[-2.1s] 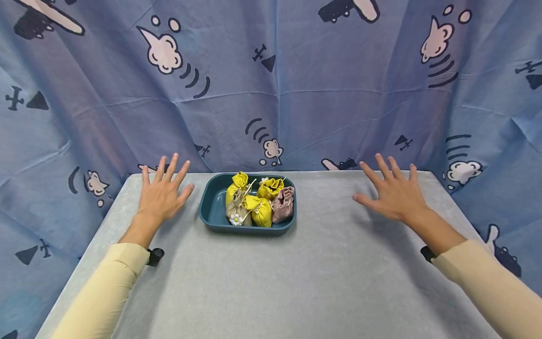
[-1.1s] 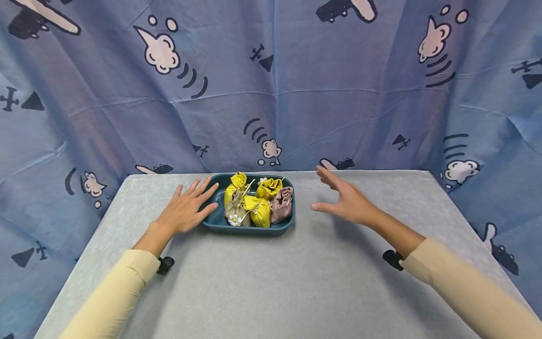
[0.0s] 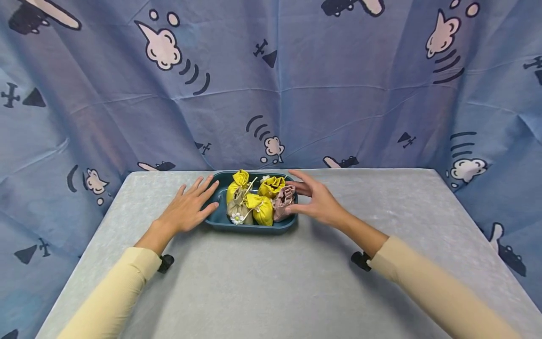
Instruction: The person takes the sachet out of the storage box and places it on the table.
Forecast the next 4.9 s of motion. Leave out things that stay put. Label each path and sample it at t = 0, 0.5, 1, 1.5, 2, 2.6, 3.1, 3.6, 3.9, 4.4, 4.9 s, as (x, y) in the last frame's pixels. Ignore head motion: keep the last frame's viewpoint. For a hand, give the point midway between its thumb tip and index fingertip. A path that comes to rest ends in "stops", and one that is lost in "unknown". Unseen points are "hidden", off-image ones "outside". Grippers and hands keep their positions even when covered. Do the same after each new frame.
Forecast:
pink drawstring sachet: (285, 202) (284, 202) (283, 204) (282, 204) (283, 203) (282, 202) (284, 195) (295, 184) (311, 181) (341, 181) (349, 190)
right hand: (296, 189) (295, 189) (295, 186) (295, 184) (293, 189) (290, 190) (293, 180) (306, 168) (322, 166) (356, 166) (364, 175)

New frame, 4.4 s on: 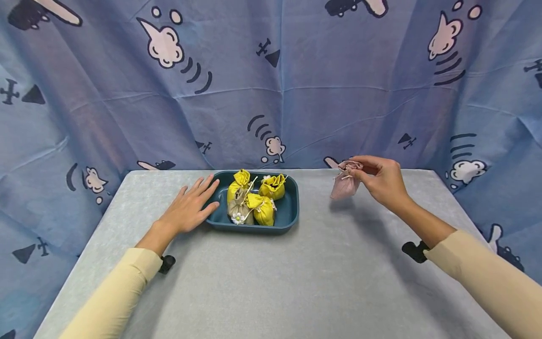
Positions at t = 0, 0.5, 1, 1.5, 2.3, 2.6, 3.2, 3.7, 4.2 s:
pink drawstring sachet: (346, 182) (353, 190) (353, 196) (358, 207) stops
right hand: (358, 167) (366, 176) (365, 182) (358, 176) (310, 176) (298, 180) (282, 183) (278, 187) (277, 187)

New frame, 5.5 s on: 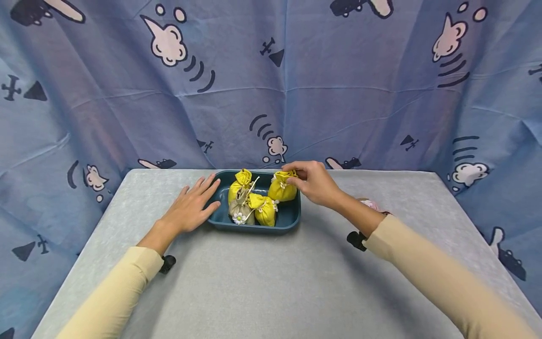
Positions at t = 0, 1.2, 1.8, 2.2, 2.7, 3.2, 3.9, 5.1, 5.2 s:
yellow drawstring sachet: (283, 186) (321, 182) (329, 196) stops
right hand: (293, 177) (335, 167) (341, 182) (339, 180) (317, 177) (289, 186) (268, 198) (261, 204) (262, 204)

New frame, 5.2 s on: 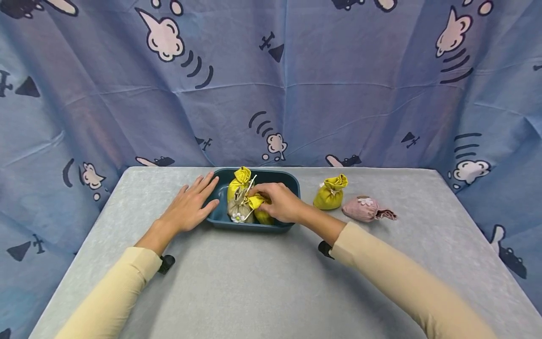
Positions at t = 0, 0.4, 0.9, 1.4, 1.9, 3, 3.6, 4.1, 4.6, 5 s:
yellow drawstring sachet: (263, 210) (264, 210) (266, 207) (277, 195) (296, 186) (317, 194) (311, 203) stops
right hand: (261, 203) (266, 202) (271, 197) (282, 182) (301, 170) (321, 179) (318, 188) (313, 180) (288, 180) (267, 186)

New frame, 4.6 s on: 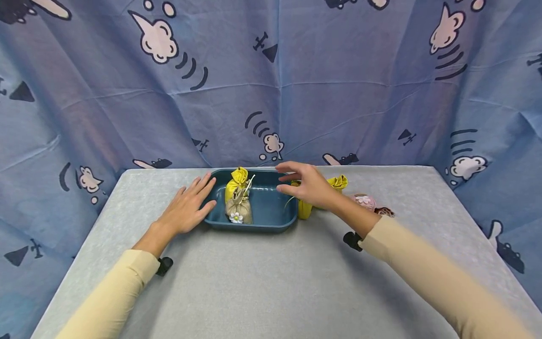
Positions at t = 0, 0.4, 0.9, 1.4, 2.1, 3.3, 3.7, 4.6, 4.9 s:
beige sachet with white flower: (239, 208) (239, 208) (239, 208) (238, 208) (235, 209) (245, 208) (261, 198) (310, 197) (323, 202)
right hand: (285, 180) (264, 185) (250, 193) (242, 198) (240, 206) (254, 199) (274, 187) (324, 181) (337, 185)

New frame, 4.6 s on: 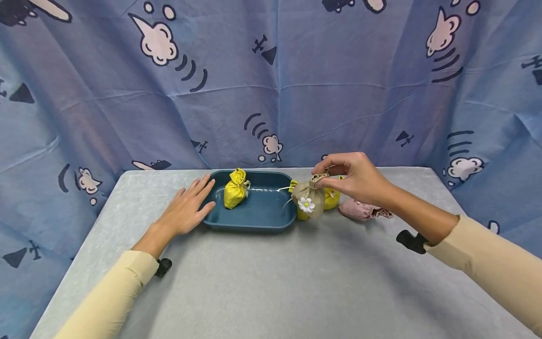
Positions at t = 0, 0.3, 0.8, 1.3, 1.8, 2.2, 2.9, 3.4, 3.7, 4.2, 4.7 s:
beige sachet with white flower: (309, 198) (321, 202) (333, 211) (335, 220) stops
right hand: (323, 182) (335, 186) (346, 195) (349, 209) (348, 200) (331, 186) (290, 181) (268, 182) (260, 181) (248, 181) (241, 178)

